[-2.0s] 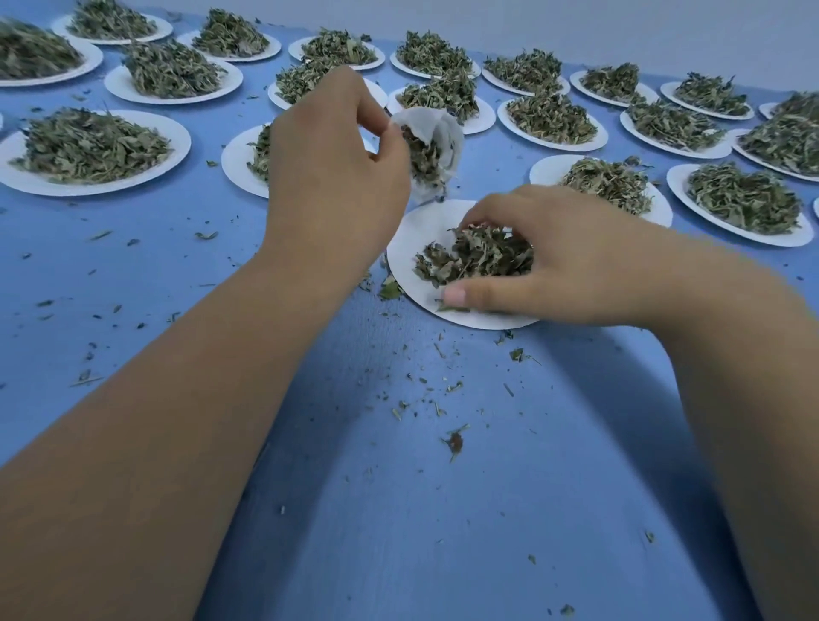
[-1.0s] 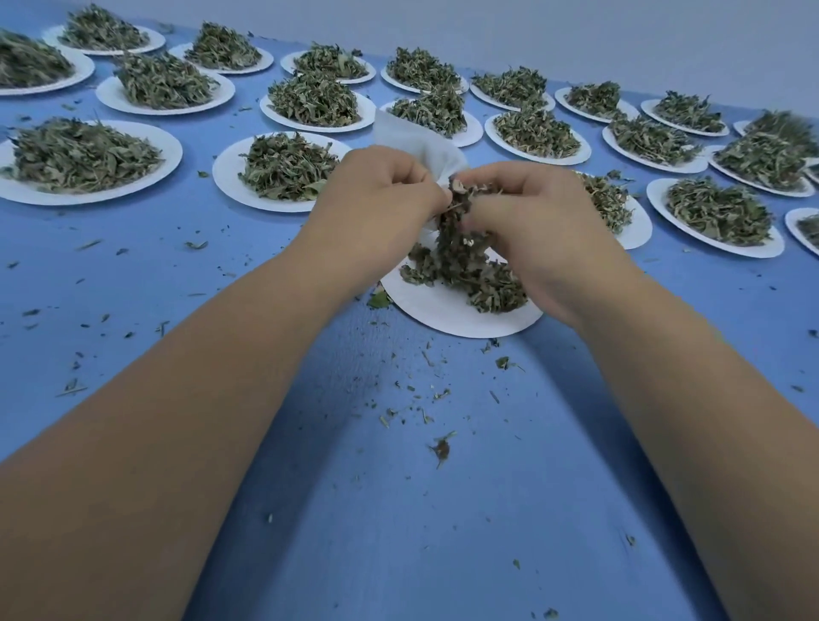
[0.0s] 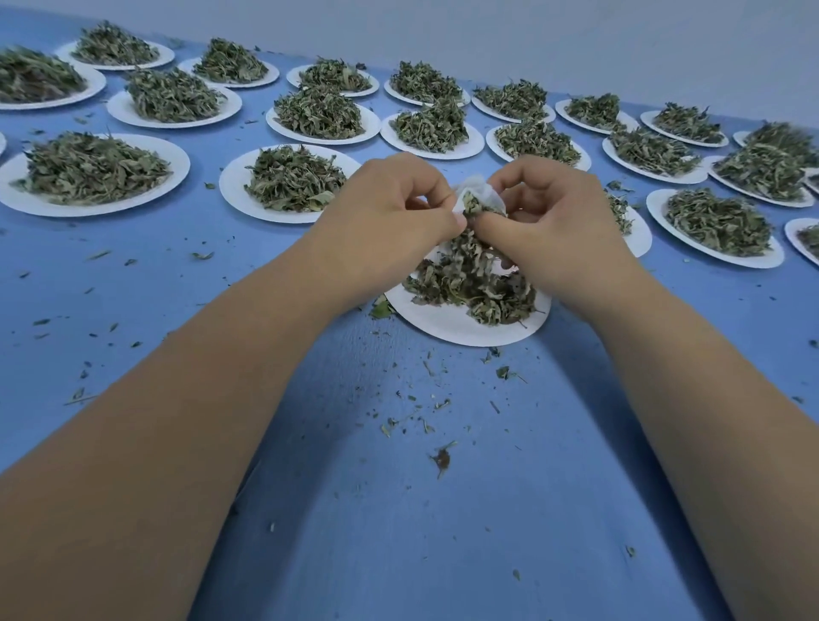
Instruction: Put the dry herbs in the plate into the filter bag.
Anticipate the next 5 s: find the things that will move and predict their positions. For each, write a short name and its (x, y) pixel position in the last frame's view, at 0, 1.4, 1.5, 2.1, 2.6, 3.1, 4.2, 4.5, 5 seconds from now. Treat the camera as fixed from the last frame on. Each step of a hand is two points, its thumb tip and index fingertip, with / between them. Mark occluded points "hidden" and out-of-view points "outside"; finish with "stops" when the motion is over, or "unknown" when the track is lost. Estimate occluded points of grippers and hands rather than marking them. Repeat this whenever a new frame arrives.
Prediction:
white filter bag: (473, 201) (445, 205) (456, 199) (465, 191) (459, 209) (473, 220) (448, 193) (429, 200) (433, 206)
bunch of dried green herbs: (472, 209) (469, 206) (475, 207) (474, 209) (466, 291) stops
left hand: (464, 219)/(452, 226) (428, 204)/(426, 212) (440, 206)/(435, 216) (447, 192)/(441, 204) (449, 197)/(440, 210) (465, 214)/(458, 230) (433, 211)/(454, 189) (418, 184)/(412, 189) (411, 193)/(400, 192)
right hand: (468, 219)/(479, 205) (446, 217)/(462, 186) (455, 218)/(476, 200) (452, 202)/(465, 185) (452, 216)/(476, 200) (474, 212)/(482, 208) (457, 204)/(477, 197) (450, 217)/(463, 180) (502, 215)/(452, 194)

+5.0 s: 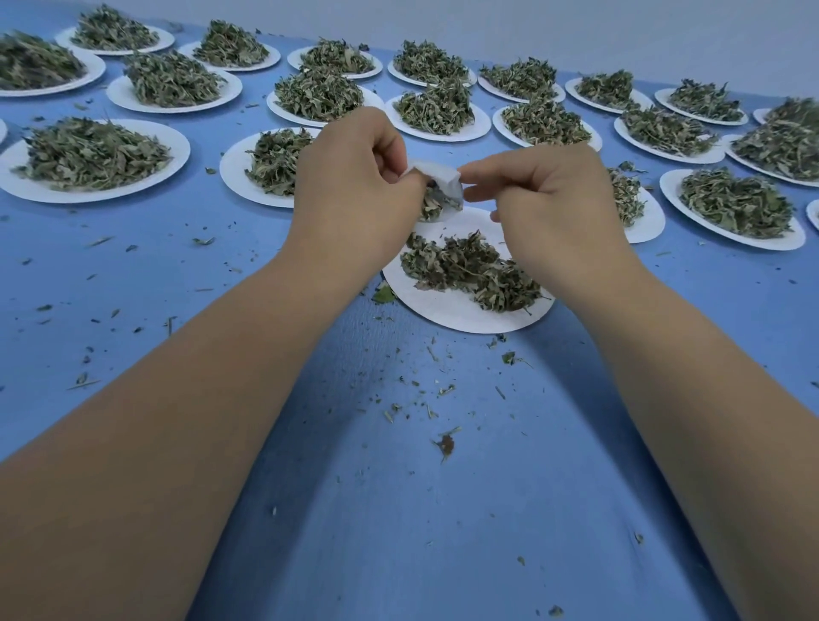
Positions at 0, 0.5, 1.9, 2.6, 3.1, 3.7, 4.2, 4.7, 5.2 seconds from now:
white filter bag: (436, 187) (451, 188) (451, 187) (434, 188) (434, 168) (462, 169) (458, 168) (435, 159) (441, 182)
left hand: (414, 174)/(402, 172) (436, 172)/(427, 158) (426, 178)/(437, 163) (431, 196)/(427, 151) (419, 169)/(440, 135) (443, 170)/(471, 156) (434, 169)/(440, 201) (384, 160)/(391, 160) (430, 167)/(413, 146)
right hand: (508, 196)/(457, 174) (465, 176)/(465, 179) (462, 183)/(470, 188) (460, 204)/(471, 184) (462, 187)/(442, 166) (442, 183)/(471, 154) (483, 172)/(463, 168) (481, 193)/(452, 153) (462, 165)/(490, 162)

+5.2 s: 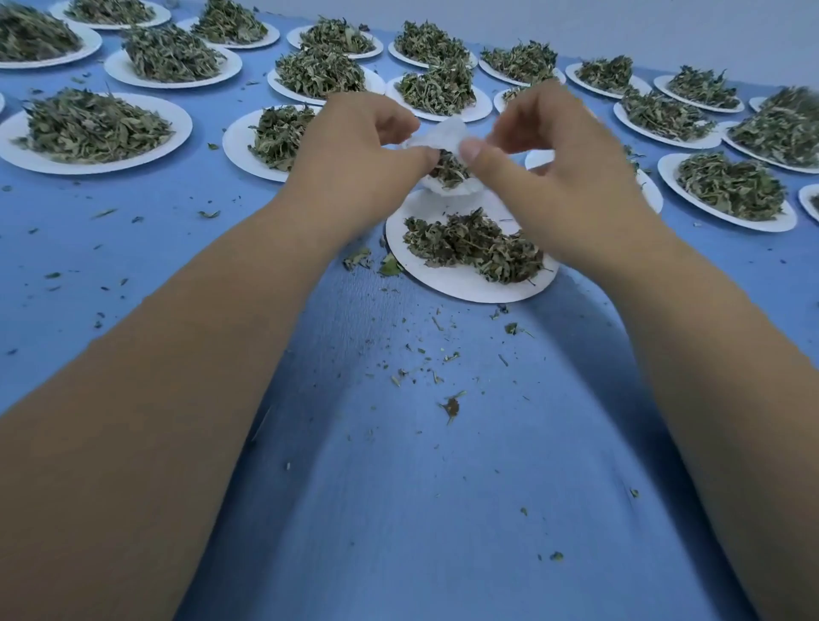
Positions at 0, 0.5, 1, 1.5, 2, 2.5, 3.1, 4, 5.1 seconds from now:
white filter bag: (447, 156) (391, 122) (426, 160) (372, 228) (398, 233) (401, 171) (437, 219) (444, 224) (444, 192)
bunch of dried green herbs: (472, 246) (472, 246) (465, 238) (459, 260) (483, 243) (512, 143) (482, 199) (497, 226) (491, 246)
left hand: (436, 142)/(419, 121) (344, 70)/(333, 112) (401, 109)/(395, 128) (331, 175)/(428, 108) (357, 240)/(411, 220) (394, 198)/(392, 162) (454, 238)/(430, 210) (439, 238)/(427, 211) (475, 222)/(423, 199)
right hand: (469, 137)/(495, 136) (420, 265)/(407, 208) (438, 252)/(432, 209) (425, 269)/(423, 237) (447, 246)/(450, 251) (462, 150)/(471, 169) (434, 220)/(457, 186) (494, 239)/(477, 212) (463, 191)/(470, 171)

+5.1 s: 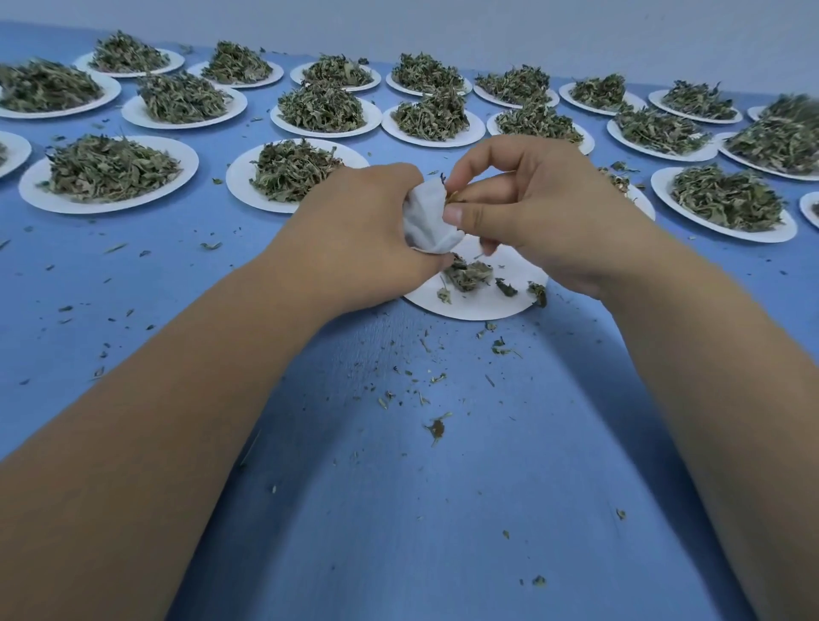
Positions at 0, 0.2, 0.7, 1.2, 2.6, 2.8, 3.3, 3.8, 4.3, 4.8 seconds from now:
white filter bag: (429, 218) (430, 214) (413, 204) (365, 170) (375, 185) (403, 207) (403, 215) (392, 207) (393, 208) (377, 214)
bunch of dried green herbs: (468, 274) (468, 274) (468, 274) (468, 274) (435, 246) (454, 249) (441, 251) (428, 255) (447, 260) (450, 245)
left hand: (461, 245)/(409, 225) (465, 240)/(419, 216) (433, 229)/(407, 201) (396, 179)/(381, 147) (375, 201)/(364, 181) (391, 220)/(384, 204) (387, 230)/(380, 226) (378, 225)/(363, 220) (376, 223)/(364, 218) (372, 245)/(335, 213)
right hand: (447, 217)/(452, 198) (443, 213)/(440, 203) (472, 232)/(402, 222) (488, 192)/(439, 175) (444, 218)/(422, 215) (482, 234)/(456, 207) (426, 262)/(441, 261) (448, 265)/(404, 252) (420, 267)/(415, 251) (420, 249)/(443, 246)

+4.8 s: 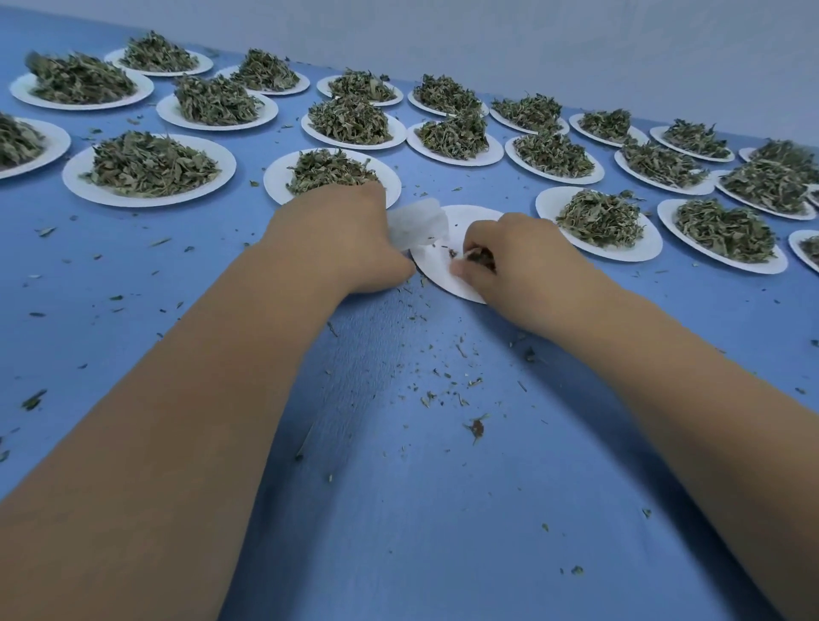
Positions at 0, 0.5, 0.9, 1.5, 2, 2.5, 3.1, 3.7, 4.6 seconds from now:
white filter bag: (413, 225) (426, 207) (416, 186) stops
bunch of dried green herbs: (480, 259) (502, 173) (467, 131) (450, 116) (447, 134) (435, 127) (433, 132) hidden hidden
left hand: (406, 254)/(373, 222) (422, 240)/(392, 216) (427, 215)/(394, 196) (425, 206)/(395, 202) (446, 213)/(412, 194) (473, 182)/(416, 171) (468, 190)/(422, 177) (462, 187)/(425, 176) (474, 189)/(422, 147)
right hand: (452, 260)/(471, 259) (462, 166)/(469, 174) (446, 158)/(438, 154) (443, 145)/(433, 135) (447, 169)/(429, 156) (453, 147)/(428, 127) (430, 151)/(422, 137) (420, 165)/(408, 148) (472, 150)/(411, 140)

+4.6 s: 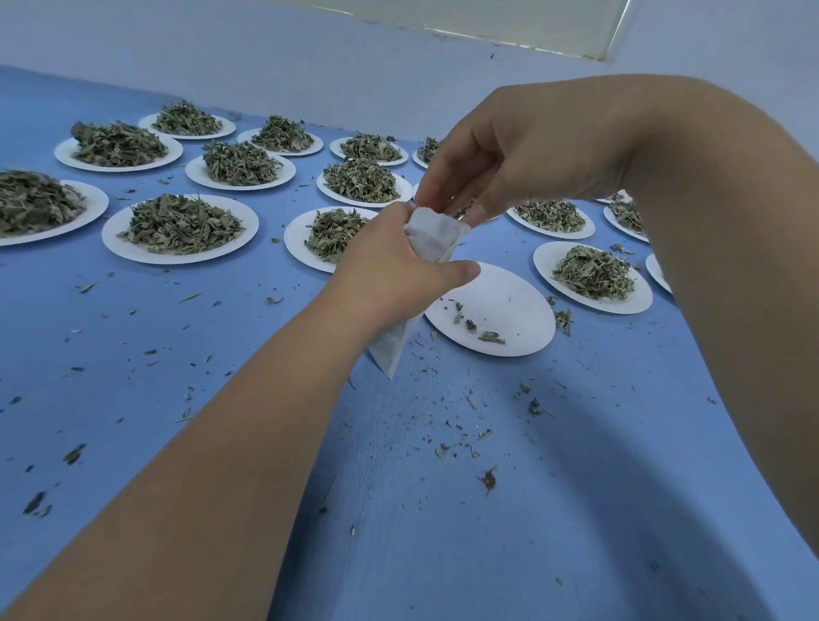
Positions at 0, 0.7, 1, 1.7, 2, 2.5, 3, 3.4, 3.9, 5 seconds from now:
white filter bag: (427, 246) (428, 241) (420, 240) (412, 274) (419, 278) (437, 278) (437, 269) (440, 263) (439, 262) outside
left hand: (480, 255)/(432, 215) (463, 261)/(436, 241) (464, 247)/(428, 239) (454, 284)/(412, 224) (439, 299)/(412, 248) (434, 311)/(421, 284) (436, 297)/(422, 270) (434, 292)/(415, 268) (434, 288)/(415, 266) outside
right hand: (479, 223)/(426, 215) (444, 233)/(444, 220) (440, 200)/(423, 210) (486, 320)/(445, 294) (501, 313)/(449, 310) (499, 335)/(453, 332) (519, 238)/(510, 226) (478, 226)/(473, 219) (494, 172)/(463, 200) outside

